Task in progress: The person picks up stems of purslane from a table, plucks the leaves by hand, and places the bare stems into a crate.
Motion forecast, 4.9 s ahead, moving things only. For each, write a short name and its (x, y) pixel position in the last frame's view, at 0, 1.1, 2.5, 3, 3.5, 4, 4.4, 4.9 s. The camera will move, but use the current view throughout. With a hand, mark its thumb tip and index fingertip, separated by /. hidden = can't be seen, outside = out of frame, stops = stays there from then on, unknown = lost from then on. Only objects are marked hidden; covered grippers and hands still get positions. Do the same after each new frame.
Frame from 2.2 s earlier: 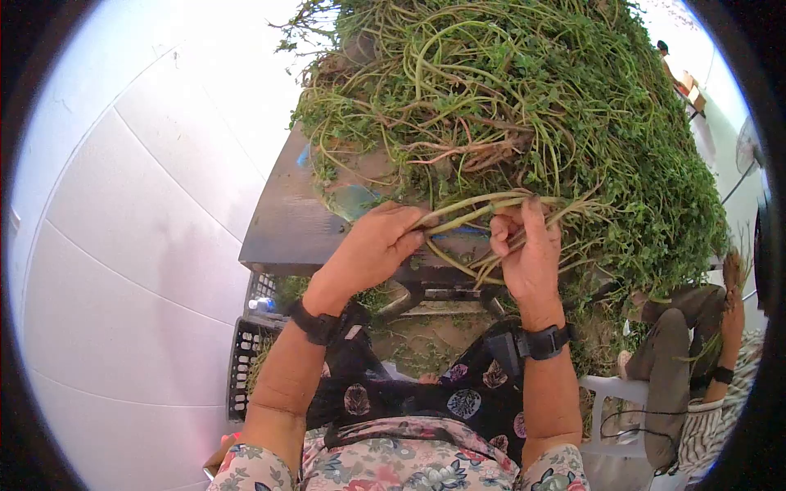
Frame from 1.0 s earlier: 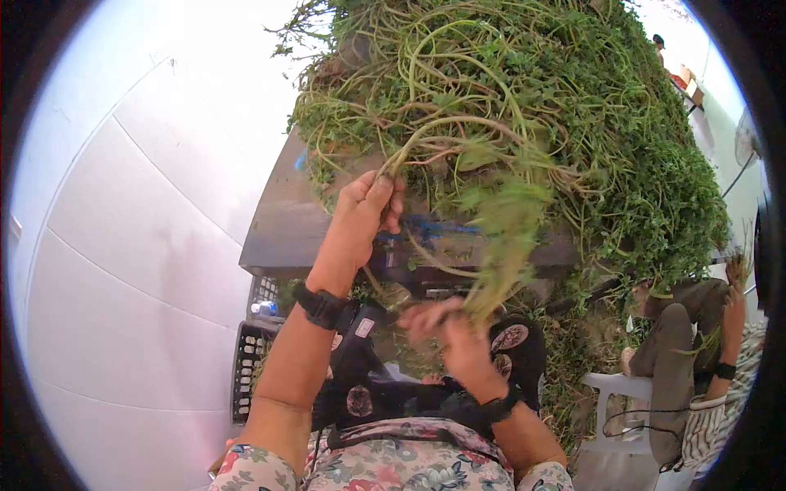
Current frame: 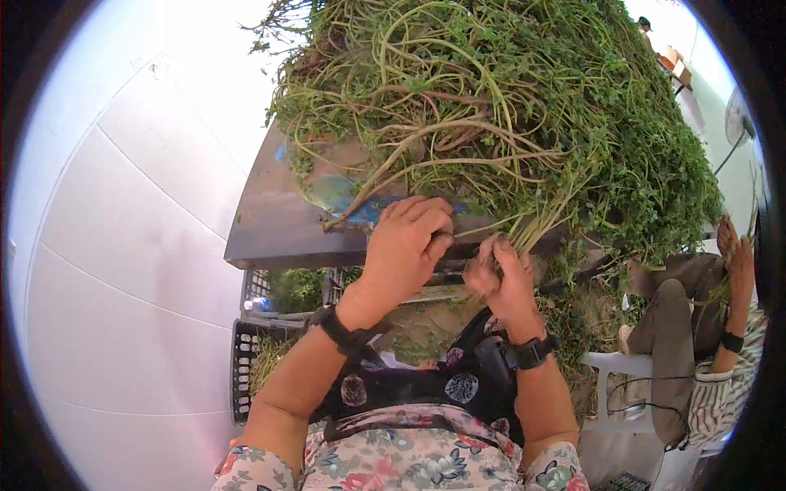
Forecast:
bunch of leafy purslane stems: (531, 230) (547, 257) (436, 313) (598, 310) (354, 355) (365, 307) (358, 311) (348, 314)
left hand: (443, 238)/(445, 221) (465, 276)/(477, 278) (423, 364)/(426, 364) (426, 389)/(431, 383) (398, 393)/(394, 349) (355, 337)/(370, 325) (358, 335)/(367, 325) (350, 330)/(356, 324)
right hand: (502, 233)/(486, 253) (517, 272)/(501, 286) (425, 352)/(416, 337) (529, 338)/(516, 332) (378, 392)/(371, 370) (375, 329)/(369, 329) (372, 330)/(371, 334) (367, 329)/(371, 321)

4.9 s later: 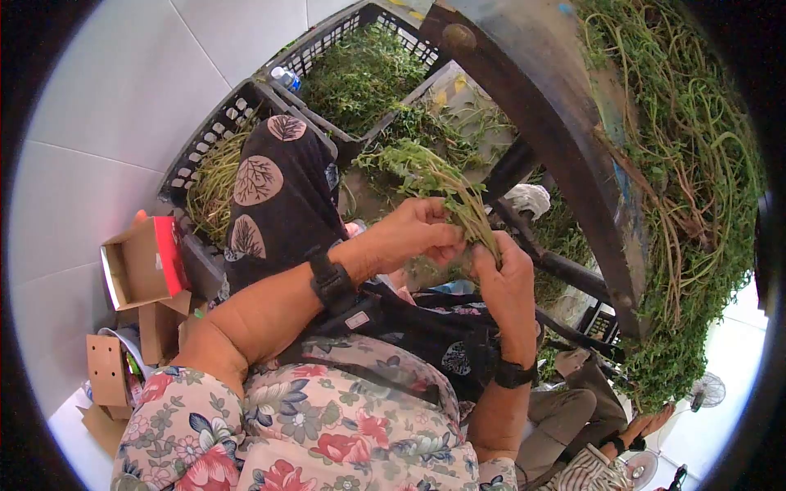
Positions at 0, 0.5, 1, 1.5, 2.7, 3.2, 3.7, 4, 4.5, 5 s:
bunch of leafy purslane stems: (469, 211) (470, 215) (488, 215) (489, 222) (452, 232) (489, 233) (475, 234) (467, 242) (500, 249) (511, 289)
left hand: (461, 233)/(465, 228) (447, 251)/(447, 254) (432, 207)/(445, 190) (458, 232)/(465, 241) (436, 264)/(448, 257) (447, 265)/(459, 264) (464, 246)/(472, 244) (460, 259)/(465, 260) (472, 280)/(475, 286) (487, 275)/(492, 273)
right hand: (480, 250)/(480, 241) (477, 249)/(477, 241) (491, 254)/(482, 262) (493, 259)/(485, 267) (466, 267)/(469, 265) (499, 272)/(501, 266) (483, 274)/(487, 273) (480, 279)/(485, 276) (506, 286)/(512, 284) (510, 322)/(521, 310)

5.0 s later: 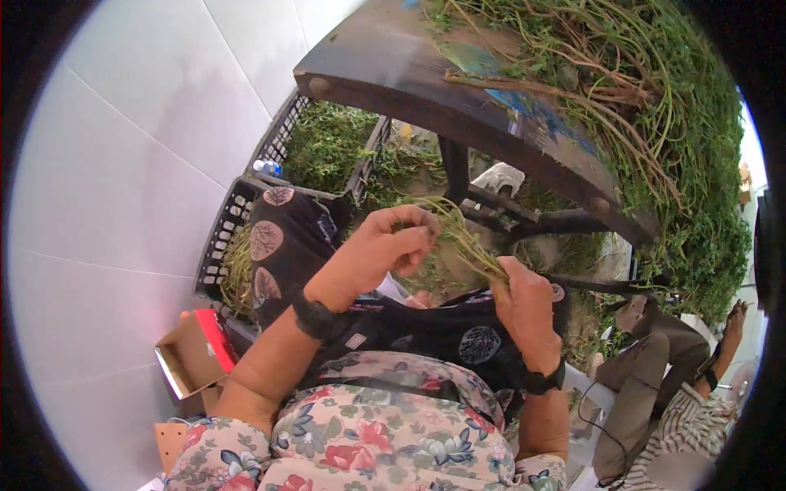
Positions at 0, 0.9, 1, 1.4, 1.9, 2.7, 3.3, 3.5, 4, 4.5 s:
bunch of leafy purslane stems: (469, 245) (484, 245) (484, 242) (480, 239) (471, 236) (465, 242) (469, 261) (458, 299) (462, 299) (490, 261)
handful of plucked purslane leaves: hidden hidden hidden hidden hidden hidden hidden hidden (355, 325) (370, 299)
left hand: (427, 238)/(435, 236) (410, 214)/(416, 210) (417, 232)/(426, 226) (415, 222)/(430, 231) (423, 223)/(422, 238) (434, 252)/(449, 251) (439, 262)/(443, 277) (417, 300)/(413, 303) (340, 351)/(316, 357) (398, 288)/(399, 292)
right hand: (495, 280)/(500, 265) (510, 283)/(513, 268) (507, 280)/(510, 268) (502, 278)/(505, 270) (500, 283)/(503, 272) (496, 284)/(500, 275) (506, 295)/(512, 280) (495, 315)/(498, 308) (526, 314)/(516, 305) (535, 305)/(538, 286)

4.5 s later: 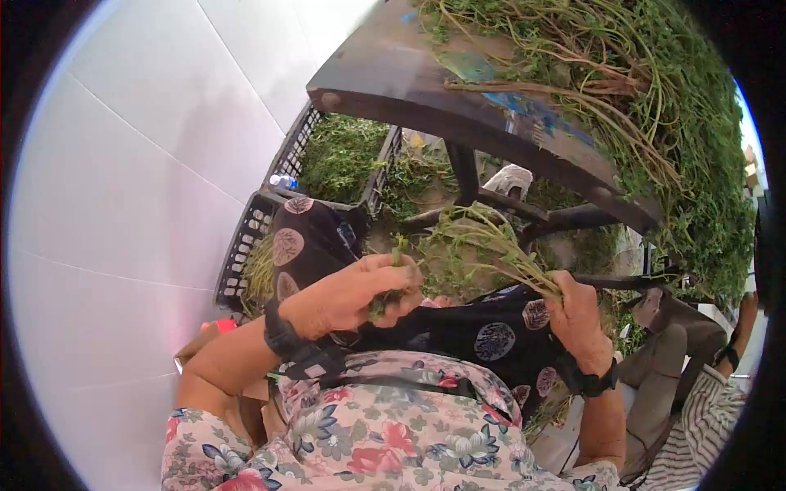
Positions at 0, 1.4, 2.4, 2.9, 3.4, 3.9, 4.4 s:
bunch of leafy purslane stems: (501, 255) (497, 258) (536, 230) (518, 245) (512, 246) (520, 245) (486, 221)
handful of plucked purslane leaves: (388, 292) (419, 253) (448, 278) (456, 280) (453, 288) (358, 160) hidden
left hand: (414, 281)/(415, 285) (436, 247)/(444, 243) (476, 252)/(488, 257) (499, 264)/(508, 263) (483, 269)/(486, 279) (341, 141)/(353, 147) (473, 285)/(480, 257)
right hand: (547, 296)/(548, 277) (530, 300)/(536, 287) (551, 276)/(554, 265) (537, 284)/(542, 271) (536, 281)/(536, 274) (547, 284)/(547, 277) (508, 261)/(513, 248)

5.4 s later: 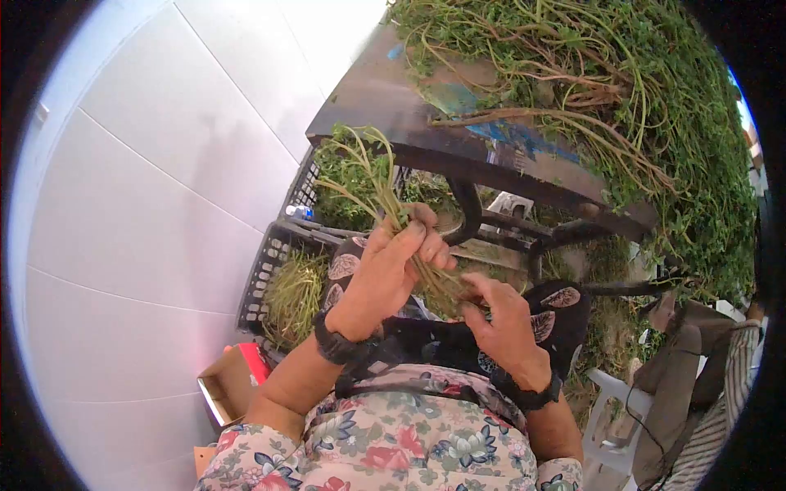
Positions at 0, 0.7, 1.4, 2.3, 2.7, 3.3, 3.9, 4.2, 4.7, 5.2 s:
bunch of leafy purslane stems: (393, 215) (488, 252) (485, 243) (517, 239) (541, 241) (540, 224) (531, 244) (529, 246) (530, 266) (535, 272)
handful of plucked purslane leaves: hidden (507, 286) hidden hidden (553, 269) (597, 286) (575, 270) (566, 279) (547, 289) (564, 291)
left hand: (422, 223)/(435, 222) (481, 297)/(497, 251) (469, 256)/(484, 260) (497, 259)/(502, 256) (509, 267)/(517, 257) (512, 238)/(513, 230) (512, 268)/(506, 265) (508, 267)/(502, 264) (517, 279)/(510, 275) (522, 288)/(519, 282)
right hand: (469, 307)/(470, 274) (485, 281)/(493, 261) (526, 263)/(521, 248) (547, 270)/(551, 245) (528, 273)/(539, 257) (584, 281)/(576, 269) (556, 267)/(548, 248) (545, 280)/(540, 265) (536, 285)/(538, 271) (542, 282)/(545, 265)

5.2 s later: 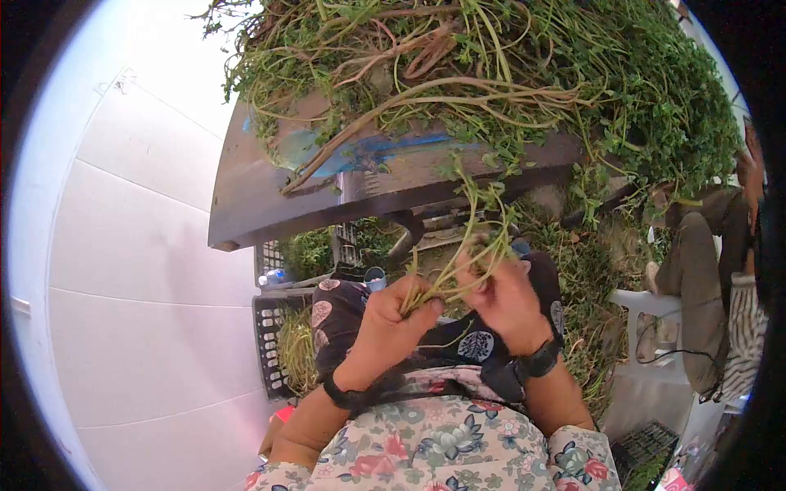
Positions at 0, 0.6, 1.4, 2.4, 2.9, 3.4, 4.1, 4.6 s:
bunch of leafy purslane stems: (450, 277) (449, 276) (452, 284) (456, 292) (461, 291) (462, 302) (461, 303) (467, 312)
handful of plucked purslane leaves: (487, 286) (512, 278) (508, 299) (495, 299) (536, 273) (499, 292) (500, 290) (538, 278)
left hand: (434, 305)/(431, 299) (431, 304)/(435, 293) (432, 308)/(433, 290) (432, 318)/(436, 299) (436, 319)/(438, 301) (440, 326)/(444, 307) (439, 327)/(443, 308) (437, 332)/(443, 314)
right hand: (467, 280)/(462, 262) (486, 285)/(482, 278) (493, 293)/(487, 272) (497, 299)/(487, 277) (544, 252)/(534, 253) (488, 285)/(479, 280) (489, 287)/(483, 275) (522, 285)/(516, 265)

